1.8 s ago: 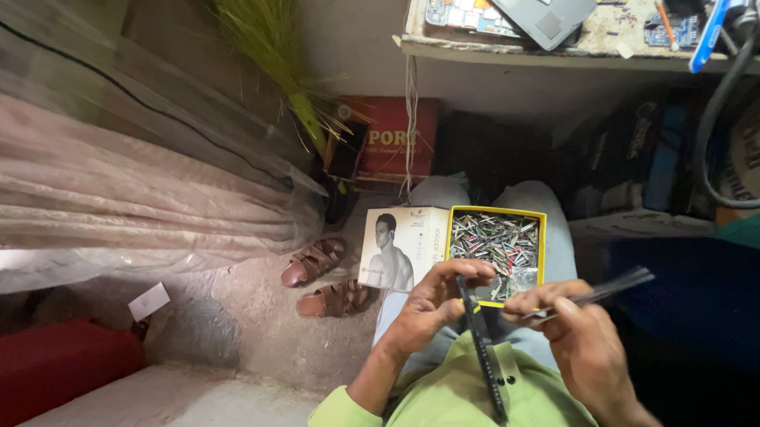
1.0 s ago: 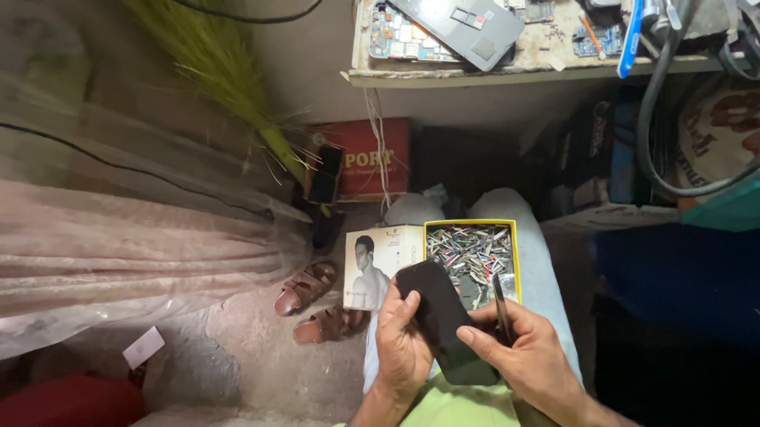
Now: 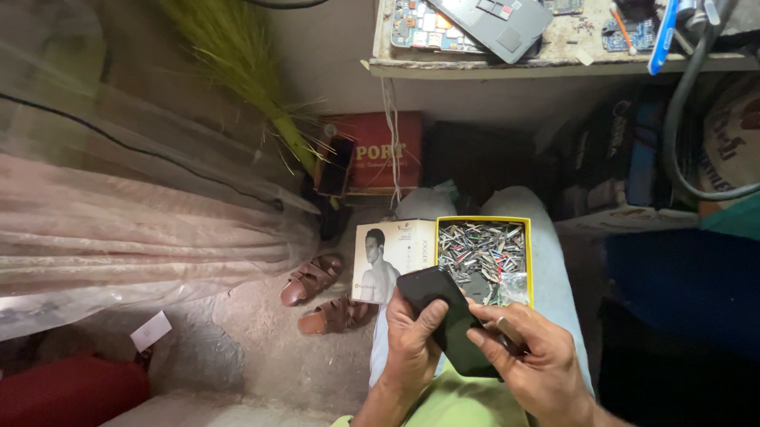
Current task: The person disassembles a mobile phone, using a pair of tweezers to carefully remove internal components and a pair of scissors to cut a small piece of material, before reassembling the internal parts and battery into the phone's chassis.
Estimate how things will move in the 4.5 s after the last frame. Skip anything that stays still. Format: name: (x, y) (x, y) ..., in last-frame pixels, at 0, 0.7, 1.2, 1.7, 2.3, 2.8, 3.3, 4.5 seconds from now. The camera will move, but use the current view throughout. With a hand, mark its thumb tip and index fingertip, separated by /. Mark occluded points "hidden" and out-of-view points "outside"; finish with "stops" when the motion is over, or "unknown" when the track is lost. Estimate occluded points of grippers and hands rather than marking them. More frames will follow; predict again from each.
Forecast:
black smartphone: (449, 321) (444, 320) (445, 319) (445, 317) (448, 307) (461, 277) (497, 281) (484, 286)
metal tweezers: (508, 332) (511, 329) (509, 323) (507, 321) (495, 281) (519, 251) (547, 258) outside
left hand: (443, 304)/(436, 282) (439, 302)/(430, 280) (441, 302)/(434, 280) (442, 301)/(433, 277) (457, 284)/(436, 255) (449, 300)/(443, 255) (468, 299)/(471, 273) (458, 271)/(466, 263)
right hand: (472, 340)/(475, 306) (471, 337)/(473, 310) (472, 337)/(475, 312) (474, 335)/(474, 307) (481, 306)/(473, 297) (496, 263)/(492, 251) (527, 282)/(521, 269) (530, 262)/(519, 260)

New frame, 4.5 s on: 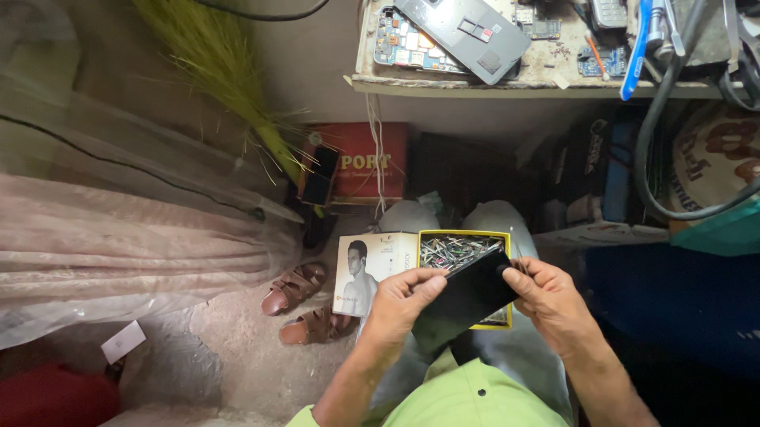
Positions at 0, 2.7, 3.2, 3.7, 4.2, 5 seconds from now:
black smartphone: (463, 299) (494, 293) stops
right hand: (510, 273)/(500, 271) outside unknown

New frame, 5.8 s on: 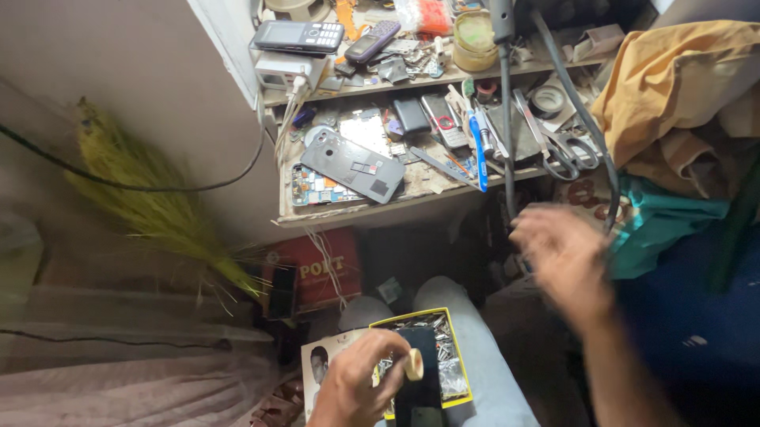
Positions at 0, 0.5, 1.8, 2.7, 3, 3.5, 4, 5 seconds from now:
dark-handled scissors: (556, 140) (567, 130) (441, 345) outside outside outside (523, 426) (559, 98)
small roll of clear tape: (414, 364) (419, 408) (432, 401) outside outside outside (533, 128) (533, 128)
small piece of clear tape: hidden hidden hidden hidden hidden outside outside (404, 416)
left hand: (404, 361)/(401, 349) (412, 400)/(405, 393) (420, 394)/(412, 384) outside outside outside outside/(453, 425) outside/(389, 420)
right hand: (517, 243)/(521, 232) (590, 155)/(609, 135) (436, 392)/(432, 353) outside outside outside outside (561, 115)/(582, 93)

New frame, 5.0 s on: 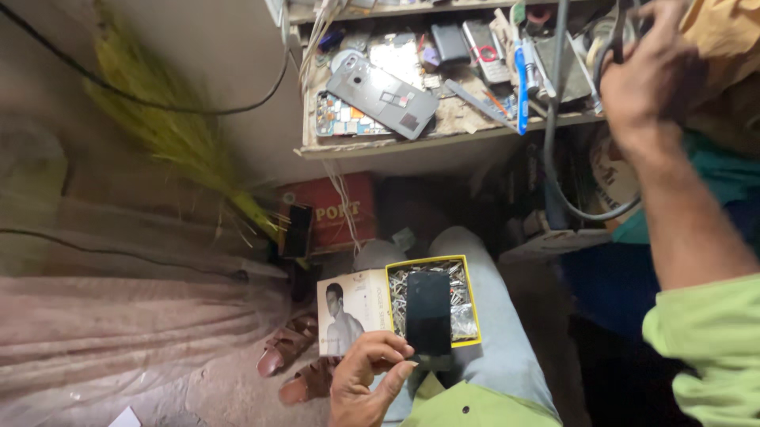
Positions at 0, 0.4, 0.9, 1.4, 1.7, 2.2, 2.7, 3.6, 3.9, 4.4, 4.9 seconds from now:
dark-handled scissors: (617, 36) (641, 63) (468, 326) (463, 328) (467, 331) (516, 256) (609, 90) (602, 89) stops
small piece of clear tape: (412, 358) (415, 347) (419, 300) (410, 300) (411, 300) (422, 308) (423, 313) (436, 295) (468, 275) (462, 291) (453, 316)
left hand: (405, 368)/(397, 360) (404, 346)/(389, 324) (419, 306)/(370, 263) (412, 304)/(365, 260) (413, 305)/(373, 262) (414, 307)/(372, 262) (413, 321)/(381, 277) (433, 336)/(386, 281) (442, 340)/(388, 288) (443, 356)/(406, 297) (429, 356)/(428, 311)
right hand: (613, 60)/(644, 32) (592, 102)/(627, 70) (472, 374)/(471, 321) (468, 373)/(470, 328) (473, 374)/(473, 335) (513, 309)/(530, 270) (604, 113)/(626, 86) (447, 298)/(440, 294) (480, 271)/(470, 273) (471, 288)/(463, 286) (459, 320)/(465, 319)

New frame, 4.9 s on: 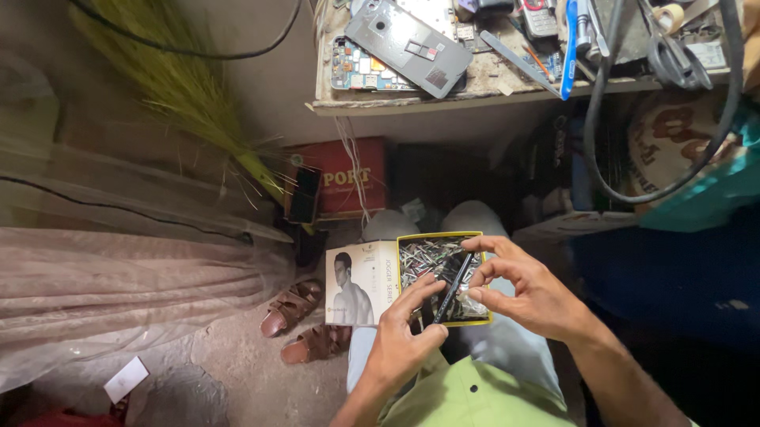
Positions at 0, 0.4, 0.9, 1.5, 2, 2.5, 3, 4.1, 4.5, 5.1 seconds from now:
black smartphone: (446, 292) (441, 295) (438, 294) (437, 293) (438, 294) (428, 289) (451, 292) (448, 282) stops
left hand: (439, 330)/(440, 285) (440, 333)/(439, 284) (441, 336)/(439, 284) (445, 339)/(438, 283) (444, 342)/(438, 283) (440, 332)/(427, 276) (453, 320)/(422, 282) (456, 314)/(446, 289) (453, 321)/(444, 293) (449, 319)/(442, 288)
right hand: (474, 296)/(479, 295) (464, 291)/(468, 288) (462, 290)/(468, 287) (459, 300)/(466, 258) (458, 286)/(466, 241) (444, 316)/(451, 250) (470, 296)/(448, 283) (457, 304)/(442, 278) (448, 303)/(445, 263) (447, 303)/(450, 260)

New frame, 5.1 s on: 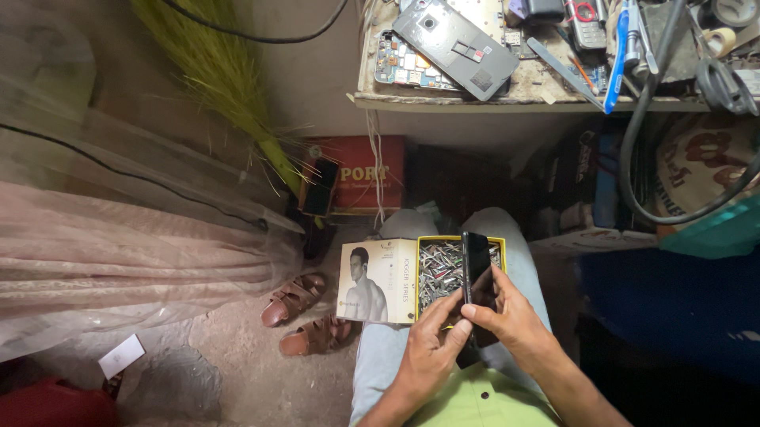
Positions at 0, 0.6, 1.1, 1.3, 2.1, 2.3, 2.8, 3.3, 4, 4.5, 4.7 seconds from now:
black smartphone: (477, 287) (459, 302) (443, 283) (439, 284) (427, 280) (441, 277) (447, 275) (431, 275) (438, 278) stops
metal tweezers: hidden hidden hidden hidden hidden hidden hidden hidden (753, 92) (723, 17) (756, 59)
left hand: (468, 325)/(462, 293) (417, 299)/(426, 282) (457, 274)/(421, 247) (446, 269)/(433, 247) (454, 278)/(404, 232) (467, 295)/(411, 236) (472, 293)/(421, 229) (456, 271)/(410, 229) (464, 282)/(414, 238) (464, 274)/(420, 233) (463, 269)/(427, 230)
right hand: (466, 309)/(470, 266) (495, 293)/(478, 282) (454, 342)/(461, 309) (448, 354)/(452, 317) (474, 317)/(460, 292) (480, 279)/(468, 257) (474, 269)/(463, 252) (467, 306)/(452, 289) (651, 83)/(665, 65) outside outside

